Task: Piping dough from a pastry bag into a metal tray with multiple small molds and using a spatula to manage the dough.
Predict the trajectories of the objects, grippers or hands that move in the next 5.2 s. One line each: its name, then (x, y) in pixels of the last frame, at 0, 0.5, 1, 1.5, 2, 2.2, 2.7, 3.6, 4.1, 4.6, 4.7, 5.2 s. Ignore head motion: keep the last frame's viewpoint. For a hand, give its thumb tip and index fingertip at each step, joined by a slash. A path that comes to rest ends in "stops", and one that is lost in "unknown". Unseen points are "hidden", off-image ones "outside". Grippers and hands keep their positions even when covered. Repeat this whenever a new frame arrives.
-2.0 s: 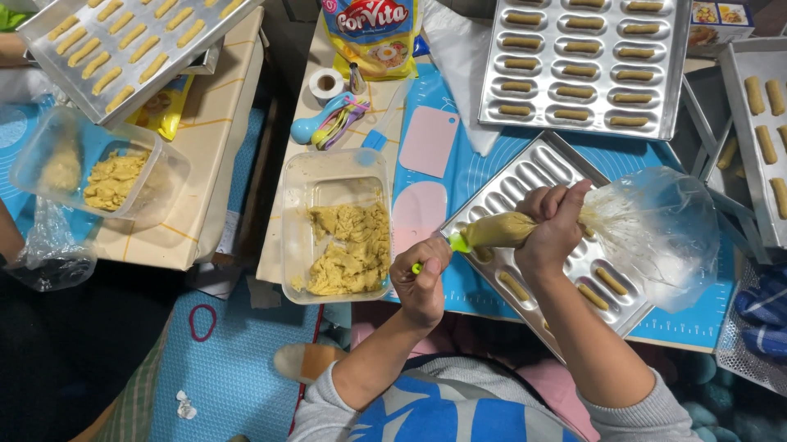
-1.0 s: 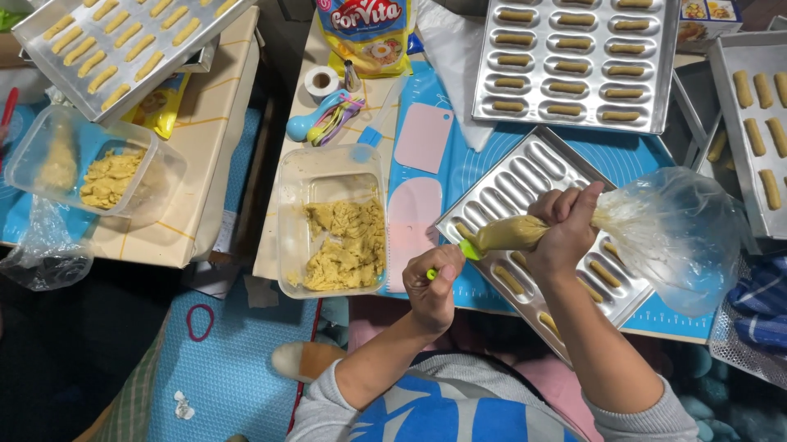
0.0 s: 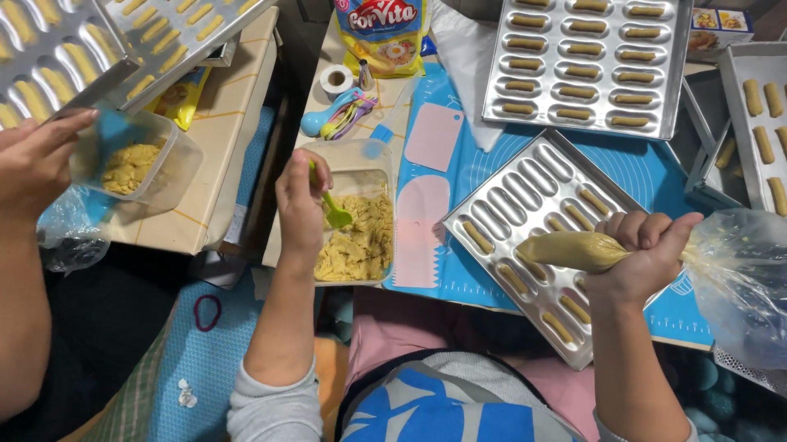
clear piping bag with dough: (691, 255) (702, 269) (690, 297) (595, 312) (592, 305) (599, 304) (610, 242) (594, 199) (593, 199) (606, 208) (608, 210) (633, 228)
green silicone spatula: (327, 198) (350, 160) (349, 167) stops
left hand: (297, 156)/(322, 183) (341, 163)/(334, 134) (547, 285)/(571, 287) (527, 218)/(525, 221) (567, 262)/(552, 258) (573, 261)/(560, 259) (538, 214)/(552, 228) (514, 199)/(520, 217) (507, 204)/(514, 220) (500, 211)/(511, 223) (501, 211)/(513, 223) (509, 217)/(522, 231)
right hand: (706, 222)/(655, 253) (719, 234)/(667, 265) (719, 265)/(654, 288) (547, 294)/(553, 287) (544, 288)/(537, 276) (559, 286)/(553, 281) (578, 235)/(569, 228) (593, 209)/(556, 245) (590, 208)/(552, 245) (598, 213)/(560, 247) (599, 215)/(561, 250) (623, 230)/(583, 258)

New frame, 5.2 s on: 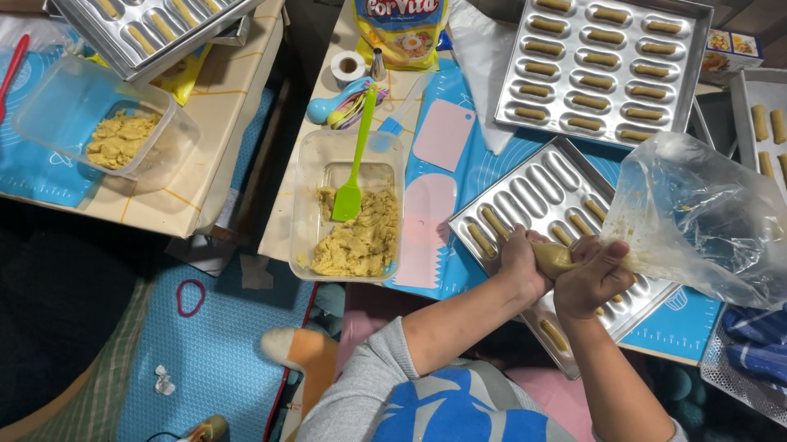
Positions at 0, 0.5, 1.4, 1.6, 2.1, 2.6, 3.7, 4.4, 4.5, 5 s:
clear piping bag with dough: (639, 246) (641, 240) (646, 243) (647, 246) (642, 249) (662, 265) (700, 277) (703, 273) (704, 272) (686, 279)
green silicone spatula: (357, 161) (357, 161) (362, 157) (372, 132) (511, 212) (515, 217) (358, 145) (325, 130) (335, 128) (336, 131)
left hand: (513, 224)/(526, 240) (530, 227)/(540, 243) (376, 121)/(375, 107) (365, 107)/(362, 88) (522, 194)/(516, 177) (527, 197)/(525, 183) (354, 129)/(342, 115) (330, 107)/(295, 69) (349, 116)/(318, 69) (569, 260)/(580, 261)
right hand: (630, 247)/(586, 271) (636, 242)/(593, 269) (636, 238)/(591, 265) (636, 240)/(593, 269) (632, 243)/(584, 270) (655, 254)/(603, 278) (696, 274)/(637, 286) (697, 272)/(635, 281) (699, 273)/(640, 285) (683, 275)/(632, 285)

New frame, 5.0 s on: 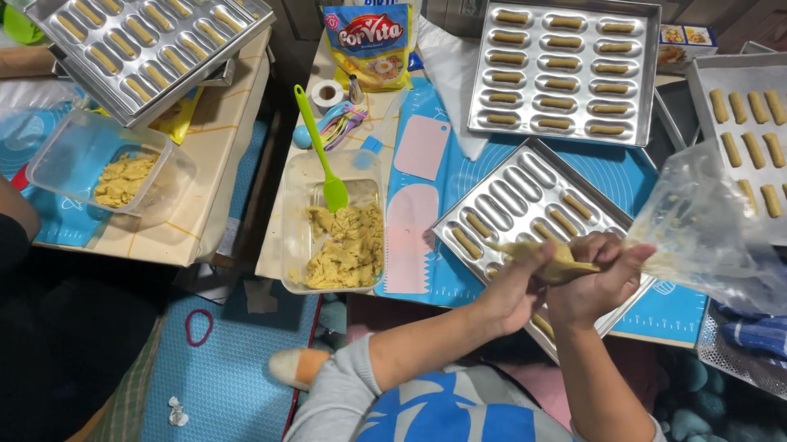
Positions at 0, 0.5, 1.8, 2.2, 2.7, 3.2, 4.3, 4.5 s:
clear piping bag with dough: (657, 258) (588, 267) (602, 246) (588, 223) (577, 213) (588, 221) (610, 230) (612, 229)
left hand: (545, 250)/(561, 253) (560, 217)/(536, 213) (542, 197)/(551, 213) (517, 192)/(529, 212) (513, 192)/(524, 210) (506, 200)/(521, 212) (514, 212)/(530, 223) (518, 211)/(531, 224)
right hand: (652, 253)/(609, 269) (552, 254)/(558, 266) (586, 217)/(556, 237) (567, 205)/(550, 217) (567, 201)/(546, 210) (574, 203)/(550, 215) (592, 211)/(563, 230) (596, 205)/(562, 229)

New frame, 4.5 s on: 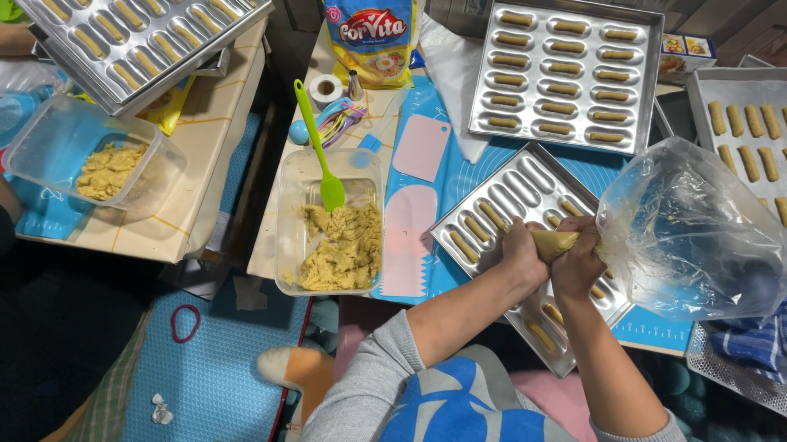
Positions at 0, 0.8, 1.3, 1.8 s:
green silicone spatula: (318, 149) (318, 149) (317, 146) (434, 204)
left hand: (516, 217)/(529, 231) (384, 221)/(427, 221) (319, 117)/(322, 106) (433, 198)/(445, 187)

